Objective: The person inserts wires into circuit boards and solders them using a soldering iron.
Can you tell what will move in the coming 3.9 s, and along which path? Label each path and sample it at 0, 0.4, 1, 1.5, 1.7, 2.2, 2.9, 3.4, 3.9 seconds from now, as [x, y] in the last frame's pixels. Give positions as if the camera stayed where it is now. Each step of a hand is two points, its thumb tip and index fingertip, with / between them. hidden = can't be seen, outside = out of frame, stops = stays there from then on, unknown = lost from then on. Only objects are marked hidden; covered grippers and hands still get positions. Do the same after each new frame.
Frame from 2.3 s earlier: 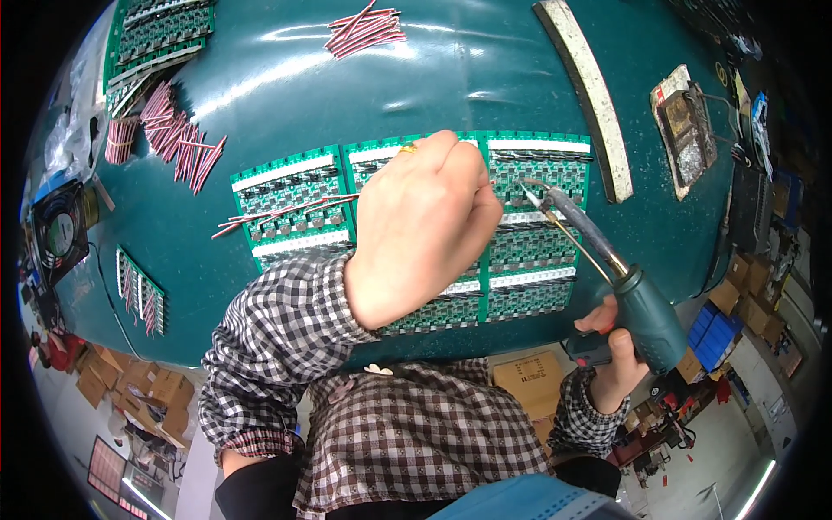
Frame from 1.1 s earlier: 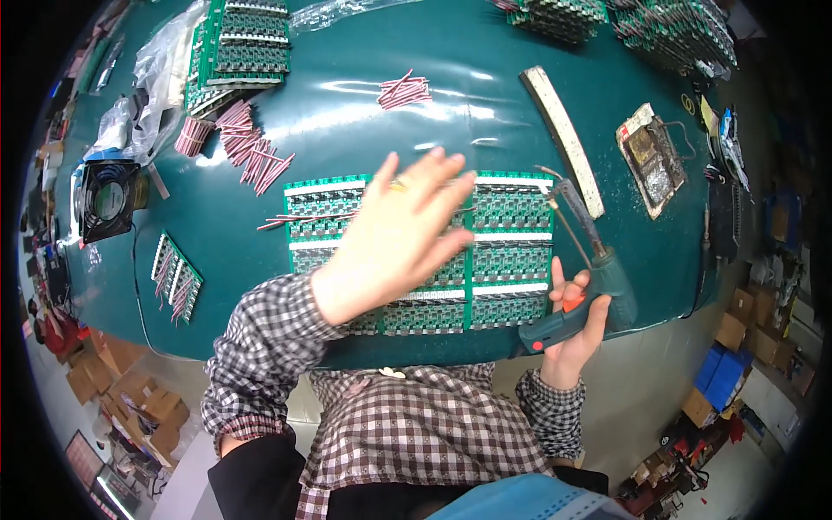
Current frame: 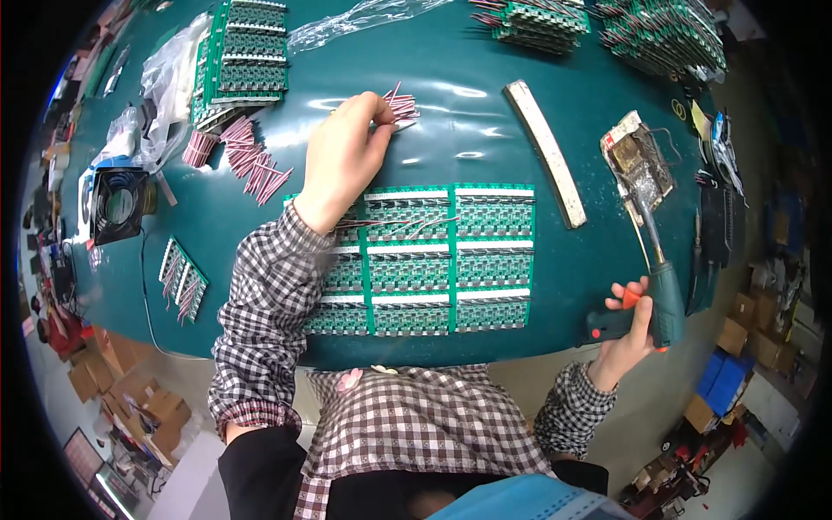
green soldering gun: [663, 281] [651, 276] [636, 283] [628, 285] [626, 291] [617, 298] [596, 301] [586, 303] [577, 305]
short red and white wire: hidden [402, 125] [439, 162] [439, 176] [448, 218] [456, 219] stops
left hand: [389, 127]/[384, 118] [393, 129]/[391, 123] [430, 166]/[429, 162] [429, 182]/[432, 175] [451, 220]/[454, 215] stops
right hand: [647, 297]/[647, 279] [636, 297]/[635, 275] [622, 308]/[618, 283] [616, 311]/[614, 284] [613, 320]/[610, 289] [602, 326]/[598, 297] [580, 332]/[575, 304] unknown

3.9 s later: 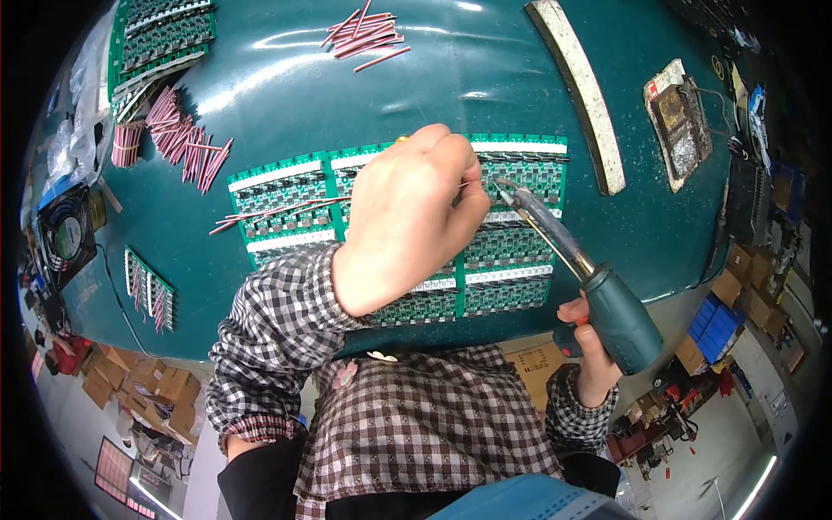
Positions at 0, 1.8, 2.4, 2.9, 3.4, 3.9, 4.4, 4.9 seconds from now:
right hand: [581, 327]/[589, 288] [562, 337]/[603, 288] [555, 339]/[594, 292] [553, 339]/[592, 291] [552, 338]/[592, 292] [563, 340]/[603, 288] stops

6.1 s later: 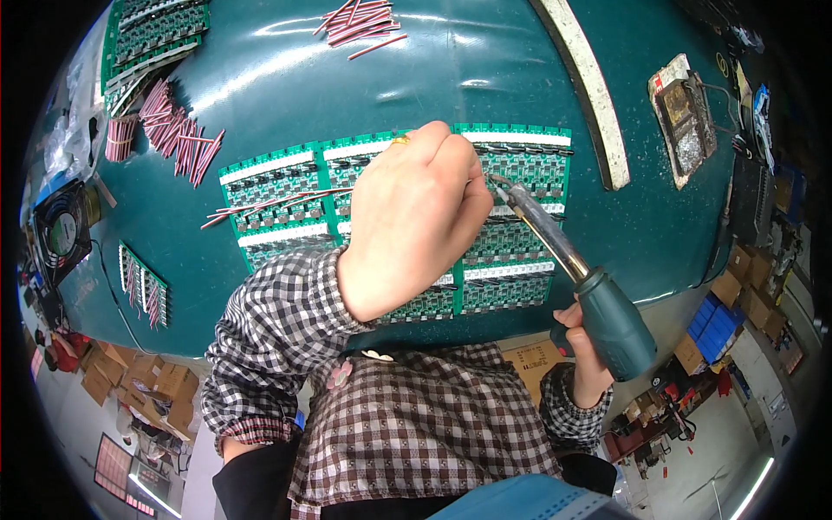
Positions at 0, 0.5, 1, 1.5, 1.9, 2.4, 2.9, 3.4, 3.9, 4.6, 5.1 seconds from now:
green soldering gun: [599, 292] [606, 295] [657, 272] [667, 274] [671, 276] [670, 274] [672, 274] [670, 251] [635, 222] [691, 261] [714, 283]
green circuit board panel: [514, 224] [514, 224] [514, 224] [515, 225] [520, 209] [552, 208] [543, 217] [515, 217] stops
short red and white wire: hidden hidden hidden hidden [425, 188] [433, 188] [435, 189] [438, 180] [440, 172] stops
short red and white wire: [469, 182] [469, 182] [463, 181] [458, 174] [453, 168] [460, 170] [475, 182] [467, 174] [460, 166] stops
short red and white wire: hidden hidden hidden hidden hidden hidden hidden hidden hidden [375, 41] [426, 128]
right hand: [553, 336]/[596, 291] [565, 337]/[597, 292] [652, 302]/[626, 269] [671, 298]/[644, 266] [675, 295]/[650, 265] [675, 293]/[650, 265] [674, 293]/[652, 266] [670, 273]/[639, 234] [634, 242]/[604, 212] [685, 286]/[671, 254] [697, 288]/[698, 272]

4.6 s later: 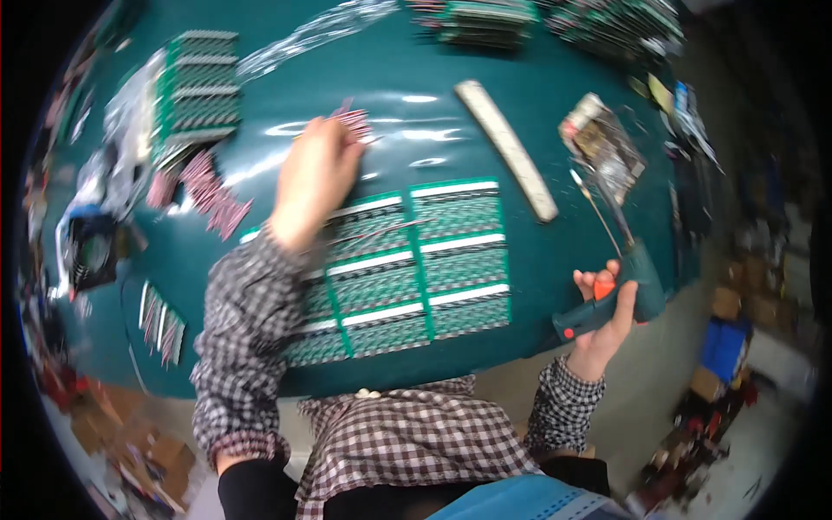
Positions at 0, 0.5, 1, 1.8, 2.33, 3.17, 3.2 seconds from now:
green soldering gun: [638, 264] [669, 275] [640, 280] [606, 282] [592, 288] [577, 290] [577, 290]
short red and white wire: [356, 140] [389, 197] [405, 193] [431, 217] [435, 221] stops
left hand: [355, 146]/[346, 143] [381, 199]/[378, 193] [394, 192]/[391, 188] [430, 219]/[423, 215] [436, 217]/[429, 214] stops
right hand: [638, 287]/[619, 266] [652, 285]/[652, 273] [644, 301]/[615, 286] [603, 313]/[584, 282] [586, 321]/[574, 293] [559, 328]/[561, 297] [559, 328]/[561, 297]

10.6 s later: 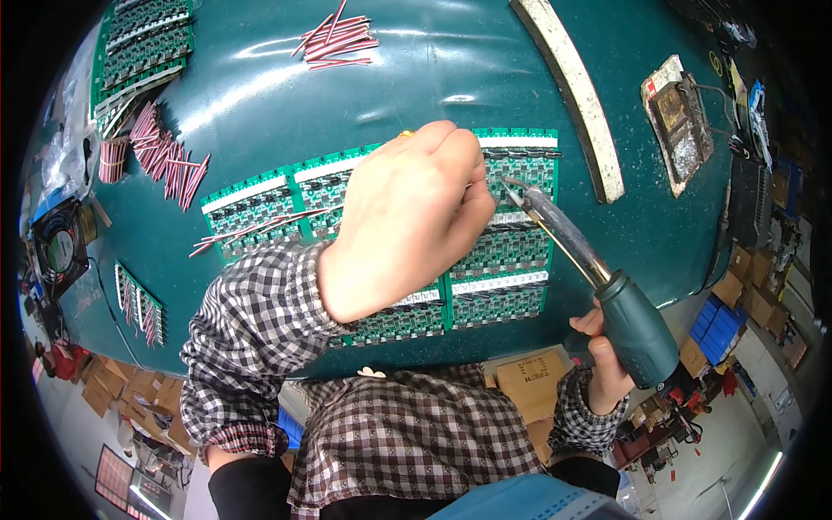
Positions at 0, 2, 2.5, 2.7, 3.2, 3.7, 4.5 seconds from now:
green soldering gun: [623, 296] [614, 298] [636, 296] [658, 287] [666, 285] [671, 285] [675, 279]
green circuit board panel: [502, 233] [502, 233] [502, 233] [502, 233] [502, 233] [514, 244] [566, 244]
short red and white wire: hidden hidden hidden hidden hidden [473, 215] [467, 256]
short red and white wire: hidden hidden hidden hidden hidden [486, 209] [504, 249]
short red and white wire: [471, 185] [474, 189] [474, 188] [474, 187] [457, 186] [468, 202] [493, 240]
right hand: [577, 348]/[622, 289] [568, 350]/[610, 293] [613, 344]/[616, 293] [642, 329]/[625, 285] [668, 311]/[637, 273] [678, 302]/[653, 273] [678, 295]/[655, 271]

